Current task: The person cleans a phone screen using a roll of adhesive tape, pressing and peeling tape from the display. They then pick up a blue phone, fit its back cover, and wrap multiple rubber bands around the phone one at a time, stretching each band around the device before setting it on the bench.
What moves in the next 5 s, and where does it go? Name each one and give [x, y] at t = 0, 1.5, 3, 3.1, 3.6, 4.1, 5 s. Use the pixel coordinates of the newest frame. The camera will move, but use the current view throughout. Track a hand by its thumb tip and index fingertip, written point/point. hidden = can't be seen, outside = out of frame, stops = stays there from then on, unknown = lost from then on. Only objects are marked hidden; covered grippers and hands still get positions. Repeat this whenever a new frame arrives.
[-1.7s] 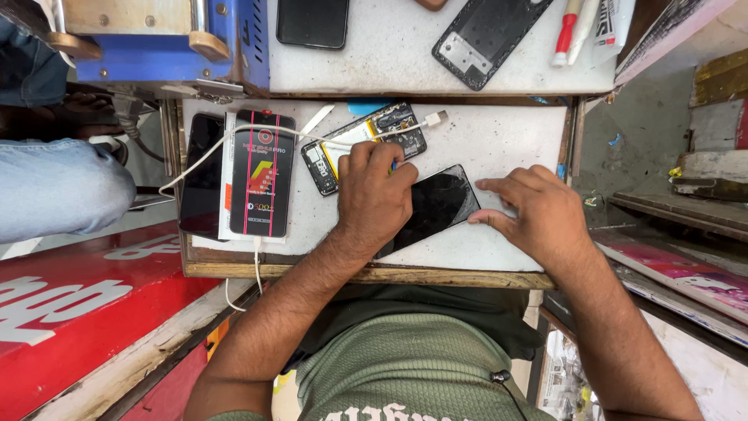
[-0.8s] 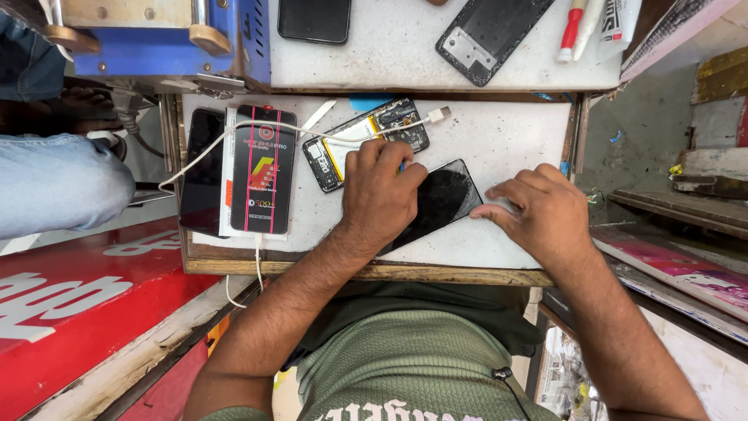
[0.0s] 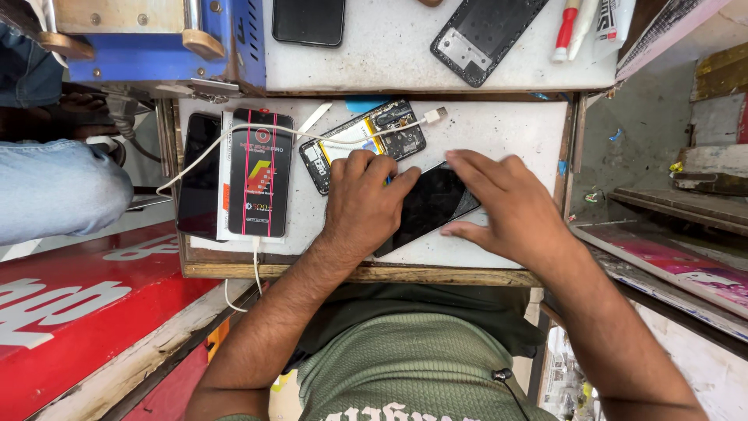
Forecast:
small blue spool of cutting wire: [389, 179] hidden [400, 281] [386, 267] [374, 250] [351, 219] [400, 152]
left hand: [400, 186]/[417, 171] [311, 257]/[321, 217] [391, 285]/[398, 256] [374, 271]/[383, 243] [383, 258]/[388, 224] [354, 217]/[364, 194] [408, 172]/[427, 154]

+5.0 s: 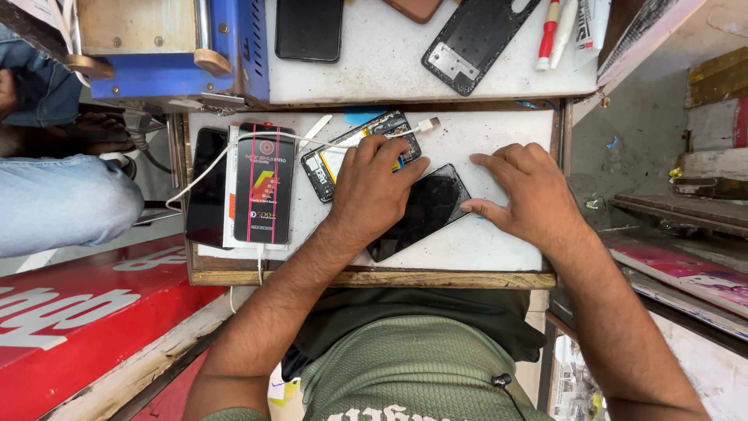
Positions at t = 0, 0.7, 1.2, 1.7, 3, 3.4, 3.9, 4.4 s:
right hand: [464, 212]/[475, 159] [465, 216]/[476, 167] [465, 216]/[476, 176] [465, 216]/[469, 173] [490, 174]/[488, 168] [467, 189]/[472, 167] [462, 192]/[467, 167] [460, 189]/[457, 165]

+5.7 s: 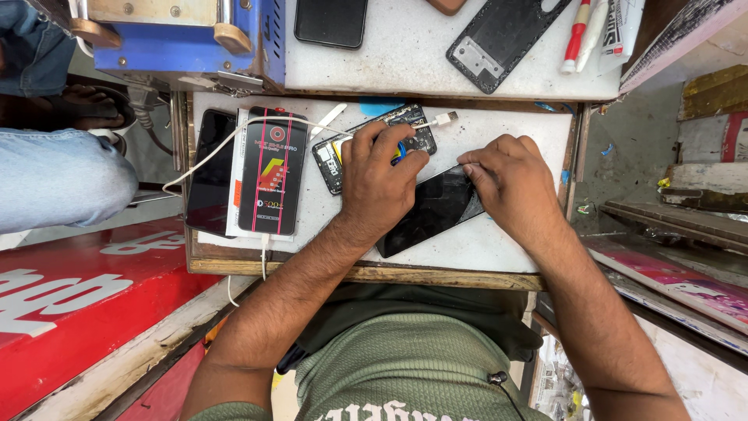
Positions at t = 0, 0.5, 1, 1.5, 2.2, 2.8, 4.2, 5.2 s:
small blue spool of cutting wire: [399, 152] [417, 170] hidden hidden hidden hidden hidden hidden
left hand: [413, 160]/[423, 157] [429, 177]/[438, 171] [454, 232]/[442, 186] [452, 242]/[440, 201] [541, 264]/[559, 244] [458, 164]/[448, 157] [410, 192]/[435, 176] [504, 297]/[518, 285]
right hand: [466, 171]/[464, 161] [463, 176]/[466, 157] [466, 172]/[469, 165] [481, 158]/[479, 157] [687, 252]/[682, 240] [551, 194]/[549, 167] [643, 194]/[622, 220] [556, 301]/[550, 292]

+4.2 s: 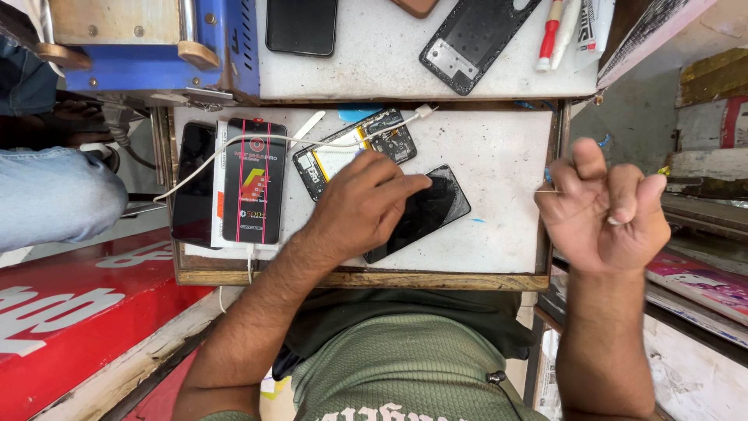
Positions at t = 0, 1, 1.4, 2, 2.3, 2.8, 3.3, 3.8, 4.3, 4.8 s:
small blue spool of cutting wire: hidden hidden hidden hidden hidden [370, 292] [354, 289] [351, 220] [390, 184] [359, 165]
left hand: [398, 195]/[422, 178] [495, 298]/[509, 285] [480, 260]/[490, 245] [464, 317]/[465, 310] [410, 305]/[431, 274] [402, 324]/[408, 272] [373, 320]/[387, 280] [350, 228]/[362, 198] [392, 181]/[401, 162] [363, 163]/[369, 140]
right hand: [631, 189]/[611, 216] [551, 298]/[545, 289] [633, 250]/[629, 247] [561, 284]/[553, 253] [500, 310]/[485, 322] [655, 233]/[632, 265] [484, 292]/[489, 290] [597, 200]/[572, 232] [484, 197]/[481, 182] [465, 197]/[467, 183]

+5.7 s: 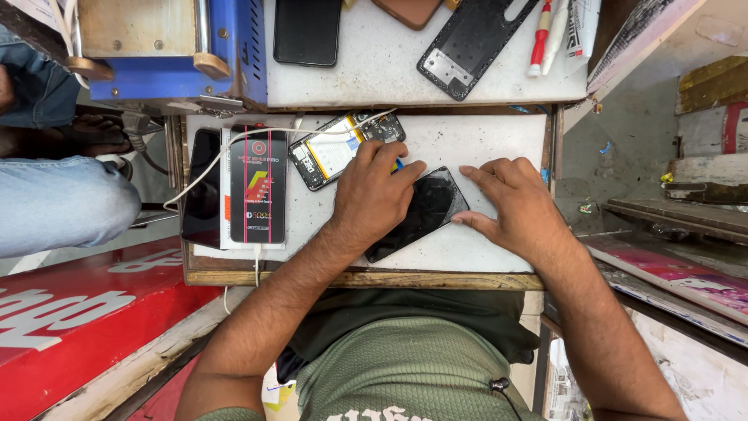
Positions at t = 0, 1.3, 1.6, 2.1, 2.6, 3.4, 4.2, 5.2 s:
left hand: [410, 182]/[421, 165] [408, 182]/[417, 172] [406, 180]/[413, 171] [406, 182]/[415, 171] [401, 180]/[408, 171] [406, 182]/[415, 175] [403, 178]/[411, 173] [395, 178]/[403, 177]
right hand: [456, 225]/[463, 169] [459, 229]/[471, 185] [459, 228]/[467, 182] [460, 226]/[476, 186] [459, 227]/[471, 186] [462, 225]/[484, 193] [458, 225]/[480, 193] [458, 222]/[474, 182]

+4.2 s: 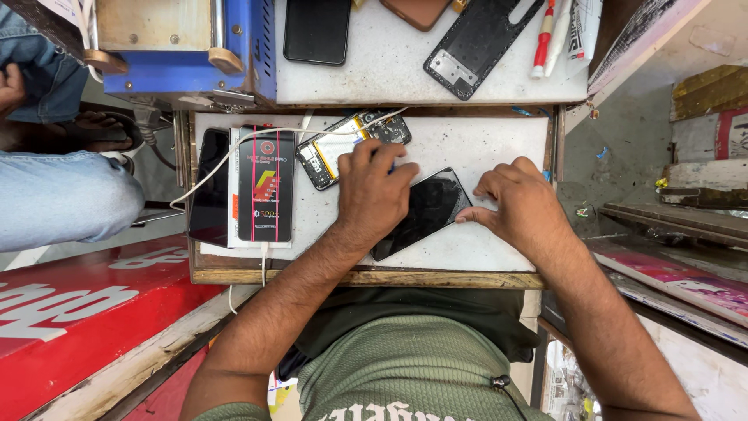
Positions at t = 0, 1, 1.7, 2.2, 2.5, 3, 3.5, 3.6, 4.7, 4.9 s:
small blue spool of cutting wire: [390, 166] hidden [367, 155] [382, 156] [365, 155] [381, 156] [372, 150] [380, 152] [362, 163] [362, 163]
left hand: [405, 177]/[414, 173] [398, 177]/[406, 176] [395, 177]/[404, 177] [406, 178]/[419, 175] [390, 178]/[400, 177] [404, 177]/[417, 174] [397, 173]/[411, 173] [404, 175]/[419, 173] [432, 238]/[432, 192] [433, 237]/[432, 185]
right hand: [460, 224]/[481, 193] [460, 221]/[476, 183] [457, 222]/[477, 185] [462, 224]/[497, 204] [458, 222]/[473, 187] [463, 221]/[499, 200] [461, 223]/[493, 200] [461, 222]/[501, 205] [497, 199]/[512, 213] [518, 186]/[517, 215]

